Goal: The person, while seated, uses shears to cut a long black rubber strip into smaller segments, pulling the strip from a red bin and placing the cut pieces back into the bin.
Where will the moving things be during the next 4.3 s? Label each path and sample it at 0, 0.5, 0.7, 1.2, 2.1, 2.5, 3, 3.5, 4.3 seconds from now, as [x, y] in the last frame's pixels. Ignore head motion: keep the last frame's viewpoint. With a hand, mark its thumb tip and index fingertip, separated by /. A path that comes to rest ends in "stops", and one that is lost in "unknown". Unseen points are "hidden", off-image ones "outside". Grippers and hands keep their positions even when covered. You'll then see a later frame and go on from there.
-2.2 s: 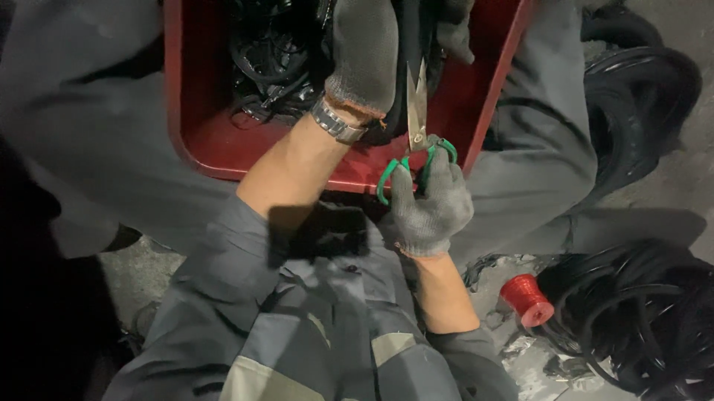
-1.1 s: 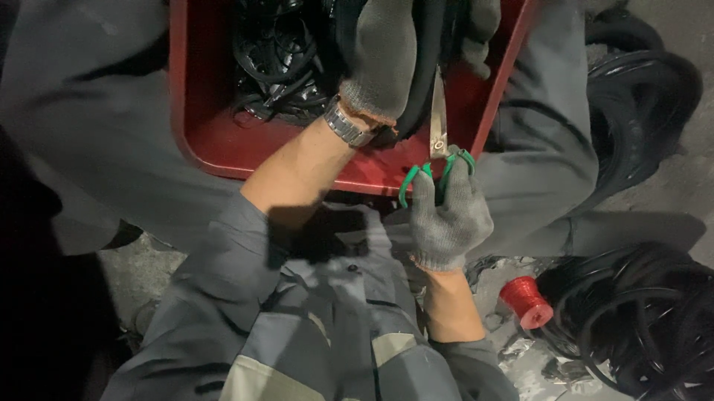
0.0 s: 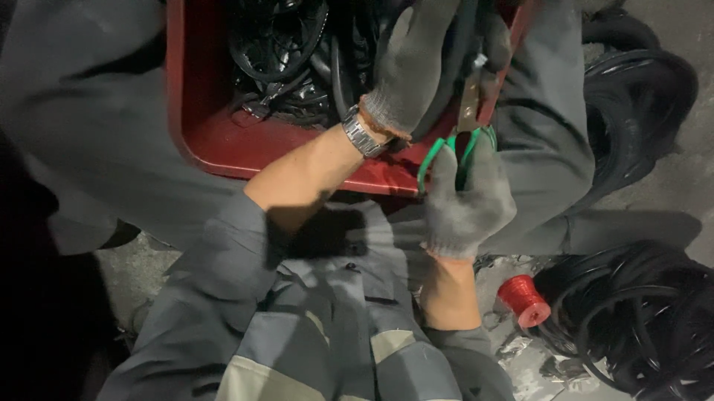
green-handled shears: [467, 115] [436, 156] [444, 149] [442, 150] [445, 139] [448, 133] [440, 154] [426, 156] [435, 140]
long black rubber strip: [455, 47] [447, 48] [444, 49] [446, 50] [443, 45] [449, 44] [438, 50] [424, 47] [420, 54]
right hand: [445, 149]/[472, 134] [423, 184]/[450, 162] [426, 177]/[456, 156] [424, 177]/[455, 158] [422, 164]/[458, 144] [426, 160]/[461, 142] [434, 181]/[444, 152] [410, 182]/[441, 158] [420, 169]/[448, 146]

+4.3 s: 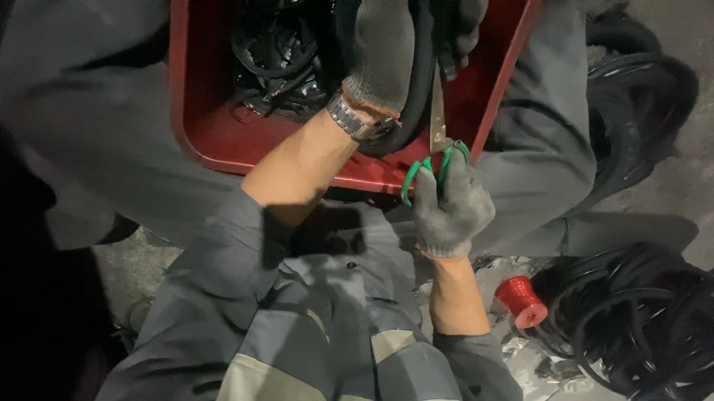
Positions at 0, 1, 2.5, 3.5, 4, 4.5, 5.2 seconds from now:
green-handled shears: [438, 138] [444, 137] [489, 86] [467, 183] [449, 155] [451, 147] [450, 144]
long black rubber strip: [424, 50] [433, 50] [467, 51] [496, 40] [463, 49] [461, 51] [455, 49]
left hand: [406, 1]/[424, 12] [424, 2]/[439, 7] [455, 24]/[473, 25] [459, 10]/[474, 16] [456, 14]/[461, 10] stops
right hand: [423, 167]/[451, 145] [425, 164]/[462, 142] [468, 132]/[500, 115] [444, 210]/[471, 190] [426, 175]/[460, 160] [426, 170]/[463, 153] [433, 170]/[465, 151]

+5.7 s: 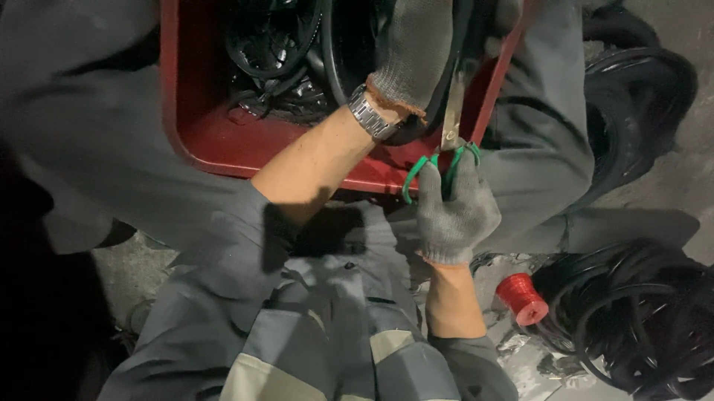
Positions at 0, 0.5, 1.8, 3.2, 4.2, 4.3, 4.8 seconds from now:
green-handled shears: [451, 136] [459, 131] [459, 136] [460, 149] [466, 130] [467, 129] [467, 140]
long black rubber strip: [460, 42] [464, 38] [468, 37] [473, 44] [474, 42] stops
left hand: [456, 12]/[459, 2] [458, 9]/[464, 0] [465, 15]/outside [472, 13]/[482, 6] [480, 27]/[489, 16] [472, 19]/[489, 21] [466, 2]/[499, 24]
right hand: [426, 163]/[463, 142] [435, 160]/[468, 142] [437, 164]/[471, 147] [442, 180]/[469, 160] [441, 160]/[477, 141] [442, 158]/[478, 139] [449, 163]/[480, 144]

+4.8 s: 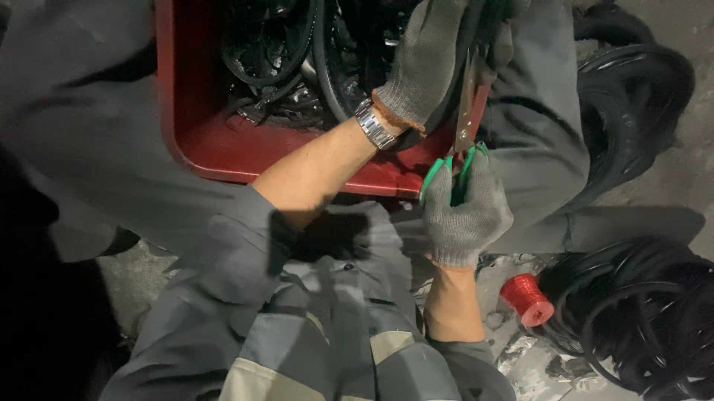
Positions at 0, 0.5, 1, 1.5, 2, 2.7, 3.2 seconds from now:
green-handled shears: [463, 136] [471, 113] [463, 124] [476, 109] [463, 153] [467, 139] [468, 128]
left hand: outside/[492, 21] [484, 34]/[489, 5] [463, 15]/[499, 24] [466, 13]/[497, 25] [470, 32]/[481, 10] [476, 50]/[475, 7] [468, 32]/outside
right hand: [445, 160]/[476, 140] [448, 146]/[483, 127] [438, 151]/[476, 134] [453, 139]/[483, 123] [443, 174]/[471, 159] [443, 166]/[477, 150] [447, 160]/[477, 142]

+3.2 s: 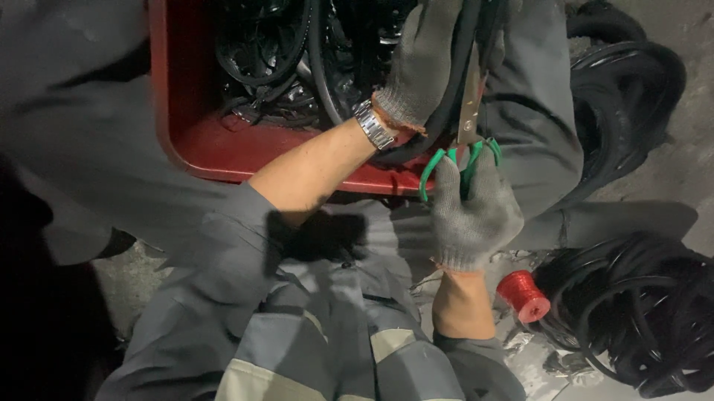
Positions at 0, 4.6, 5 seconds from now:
green-handled shears: [467, 126] [492, 151] [481, 164]
long black rubber strip: [464, 40] [462, 54] [469, 55]
left hand: [466, 28]/outside [467, 15]/outside [471, 24]/[482, 8]
right hand: [446, 158]/[476, 141] [492, 164]/[479, 142] [463, 184]/[452, 168]

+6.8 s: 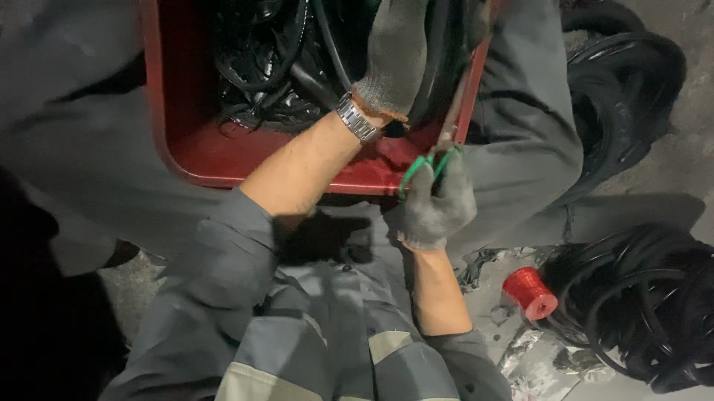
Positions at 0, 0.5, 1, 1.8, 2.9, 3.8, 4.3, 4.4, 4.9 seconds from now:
green-handled shears: [445, 138] [440, 136] [480, 145] [450, 145] [444, 131] [449, 123] [449, 116] [450, 114] [493, 72]
long black rubber strip: [443, 45] [453, 36] [451, 44] [455, 43] [455, 38] [451, 34] [449, 34] [449, 34] [473, 55]
left hand: [441, 12]/outside [441, 19]/outside [452, 12]/[461, 3] [459, 33]/[467, 7] [465, 30]/[461, 1] [466, 37]/[455, 4] [468, 39]/[451, 2] [465, 41]/[452, 9] [470, 45]/[470, 5]
right hand: [426, 160]/[452, 145] [419, 161]/[454, 142] [466, 169]/[480, 150] [433, 169]/[464, 155] [421, 157]/[455, 140] [423, 150]/[455, 135] [424, 147]/[456, 134] [425, 146]/[459, 130] [478, 113]/[510, 94]

